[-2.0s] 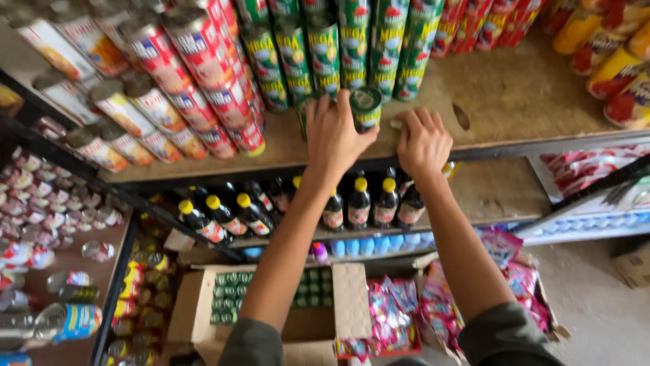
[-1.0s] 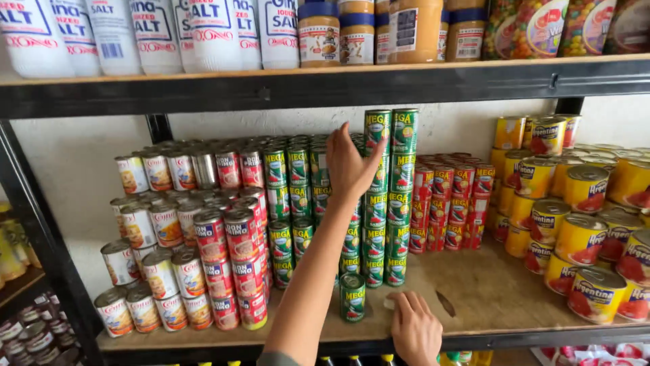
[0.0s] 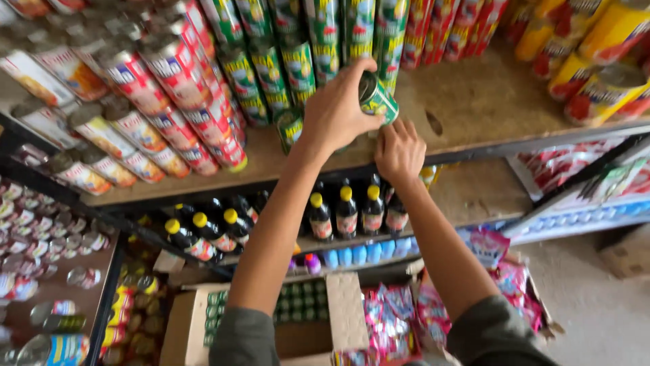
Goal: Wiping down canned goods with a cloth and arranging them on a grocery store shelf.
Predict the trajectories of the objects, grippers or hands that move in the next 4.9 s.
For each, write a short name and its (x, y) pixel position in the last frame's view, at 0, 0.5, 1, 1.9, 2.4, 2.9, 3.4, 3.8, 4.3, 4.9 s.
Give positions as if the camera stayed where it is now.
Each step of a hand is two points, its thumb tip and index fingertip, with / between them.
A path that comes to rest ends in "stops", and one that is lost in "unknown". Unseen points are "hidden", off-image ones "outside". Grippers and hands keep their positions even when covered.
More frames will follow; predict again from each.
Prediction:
green Mega sardines can: (290, 130) (290, 130) (290, 130) (290, 130) (290, 130) (297, 104) (301, 188) (306, 269) (297, 304) (300, 291)
green Mega sardines can: (378, 99) (369, 124) (364, 101) (364, 101) (364, 101) (364, 101) (364, 101) hidden hidden hidden
green Mega sardines can: outside outside outside outside (403, 97) (394, 92) (394, 92) hidden hidden hidden
small white cloth: hidden hidden hidden hidden (437, 117) (439, 109) (344, 191) hidden hidden hidden
left hand: (382, 117)/(373, 71) (369, 138)/(369, 91) outside outside (401, 120)/(394, 71) (308, 99)/(269, 82) (292, 189)/(284, 167) (273, 272)/(284, 246) (281, 287)/(284, 261) (277, 286)/(283, 259)
right hand: (381, 137)/(386, 138) (401, 140)/(399, 110) (389, 126)/(387, 102) (397, 108)/(395, 99) (448, 111)/(449, 102) (453, 104)/(445, 91) (344, 188)/(347, 193) outside/(275, 309) outside/(269, 286) (325, 363)/(303, 301)

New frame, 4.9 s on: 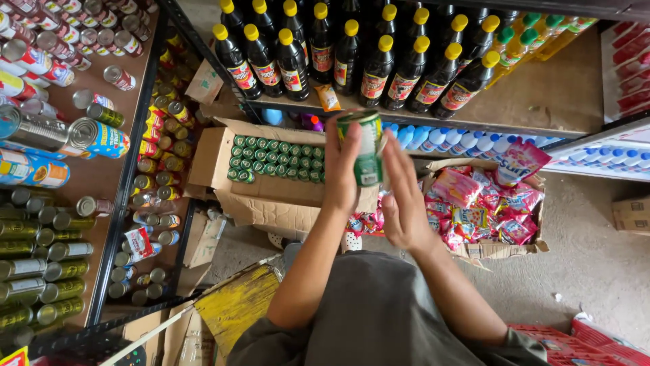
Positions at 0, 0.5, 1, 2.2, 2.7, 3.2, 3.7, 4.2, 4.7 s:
green Mega sardines can: (364, 147) (362, 136) (381, 132) (372, 124) (373, 133) (382, 148) (392, 146) (395, 150) (402, 133)
small white cloth: hidden (373, 171) (383, 155) (376, 154) (385, 136) (394, 118) (410, 108) (408, 111) (409, 137)
left hand: (358, 125)/(359, 108) (351, 119)/(361, 99) (370, 114)/(367, 108) (356, 113)/(373, 106) (371, 113)/(371, 102) (375, 127)/(383, 115) (378, 126)/(387, 112) (394, 126)/(402, 121) (392, 118)/(408, 107)
right hand: (393, 202)/(386, 144) (374, 184)/(359, 184) (388, 167)/(380, 169) (372, 165)/(374, 165) (381, 146)/(385, 151) (390, 125)/(395, 122) (407, 112)/(414, 108) (405, 119)/(411, 116) (405, 142)/(408, 137)

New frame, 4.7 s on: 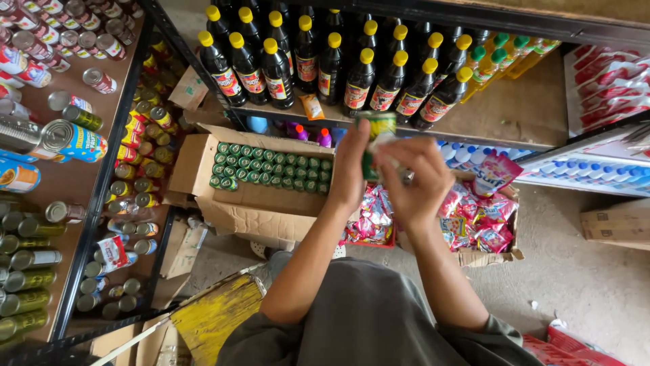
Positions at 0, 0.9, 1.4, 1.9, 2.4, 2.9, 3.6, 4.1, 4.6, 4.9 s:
green Mega sardines can: (377, 142) (355, 136) (360, 143) (368, 149) (373, 161) (374, 157) (359, 140) (369, 148) (369, 148) (358, 135)
small white cloth: (382, 145) (364, 167) (360, 166) (382, 138) (380, 125) (380, 122) (363, 161) (382, 127) (380, 114) (362, 156)
left hand: (367, 127)/(384, 117) (344, 119)/(350, 103) (334, 128)/(364, 129) (364, 133)/(372, 125) (370, 137)/(375, 116) (364, 132)/(379, 123) (344, 124)/(350, 111) (360, 128)/(373, 122) (367, 122)/(374, 103) (350, 117)/(361, 114)
right hand: (378, 151)/(381, 146) (354, 170)/(359, 162) (353, 175)/(358, 167) (376, 141)/(382, 138) (380, 131)/(385, 125) (378, 127)/(382, 120) (360, 162)/(362, 161) (377, 131)/(377, 130) (374, 122)/(379, 114) (356, 163)/(357, 158)

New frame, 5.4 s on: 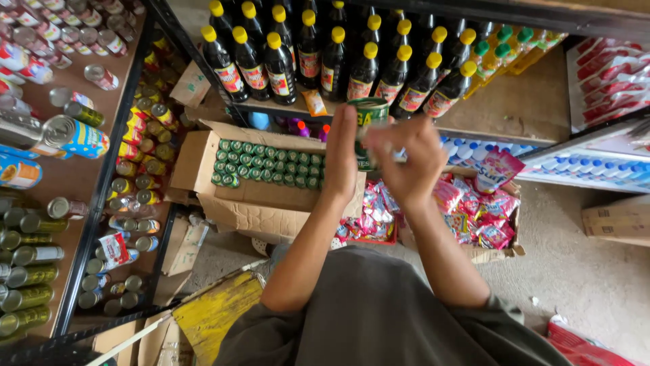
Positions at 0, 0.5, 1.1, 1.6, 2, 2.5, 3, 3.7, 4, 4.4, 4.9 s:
green Mega sardines can: (369, 132) (378, 148) (373, 139) (374, 144) (371, 152) (364, 146) (359, 144) (362, 146) (366, 146) (341, 133) (345, 139)
small white cloth: (374, 135) (385, 110) (410, 100) (390, 137) (387, 138) (361, 156) (378, 163) (375, 150) (370, 146) (346, 154) (352, 140)
left hand: (349, 116)/(351, 103) (361, 120)/(380, 109) (395, 161)/(380, 118) (390, 146)/(384, 117) (389, 158)/(378, 132) (393, 155)/(377, 126) (378, 145)/(366, 120) (383, 142)/(378, 122) (386, 142)/(377, 118) (310, 109)/(345, 116) (322, 115)/(354, 122)
right hand: (372, 136)/(372, 132) (382, 117)/(388, 109) (400, 96)/(416, 76) (396, 135)/(394, 128) (380, 132)/(387, 129) (364, 157)/(363, 159) (368, 153)/(371, 146) (365, 140)/(365, 134) (367, 145)/(367, 145) (346, 163)/(346, 158) (355, 145)/(354, 146)

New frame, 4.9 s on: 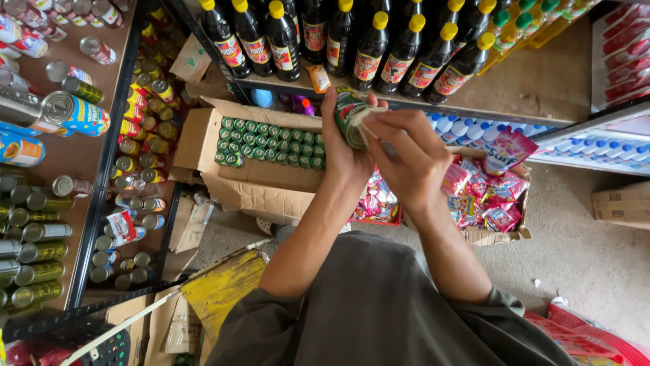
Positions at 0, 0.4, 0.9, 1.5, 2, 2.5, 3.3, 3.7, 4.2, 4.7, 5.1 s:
green Mega sardines can: (353, 118) (350, 117) (351, 120) (347, 122) (340, 122) (326, 121) (315, 114) (323, 118) (322, 120) (294, 139) (243, 147)
small white cloth: (364, 118) (350, 134) (352, 126) (351, 122) (343, 115) (329, 125) (313, 140) (328, 121) (312, 129) (257, 108) (266, 155)
left hand: (330, 91)/(363, 99) (322, 88)/(356, 101) (325, 94)/(365, 102) (322, 96)/(354, 106) (311, 100)/(340, 107) (292, 96)/(322, 101) (279, 93)/(314, 99) (285, 95)/(315, 97) (291, 96)/(311, 79) (244, 122)/(265, 104) (237, 141)/(209, 127)
right hand: (367, 124)/(366, 125) (353, 142)/(351, 144) (357, 139)/(354, 142) (354, 127)/(351, 131) (344, 119)/(341, 122) (326, 126)/(325, 128) (316, 134)/(311, 140) (331, 120)/(329, 125) (316, 129)/(313, 132) (256, 109)/(253, 102) (252, 141)/(249, 138)

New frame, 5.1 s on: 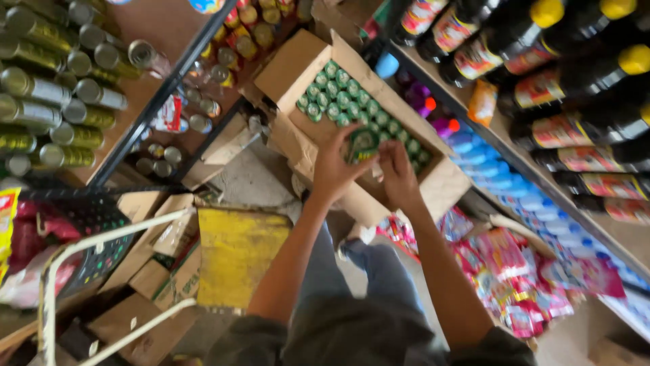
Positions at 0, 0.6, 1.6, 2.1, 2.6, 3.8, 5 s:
green Mega sardines can: (363, 146) (341, 147) (336, 128) stops
small white cloth: (391, 182) (346, 161) (433, 118) outside outside outside outside
left hand: (380, 159)/(360, 123) (344, 154)/(338, 132) (447, 128)/(441, 102) outside outside outside outside
right hand: (384, 156)/(381, 149) (340, 151)/(343, 145) (446, 118)/(439, 116) outside outside outside outside

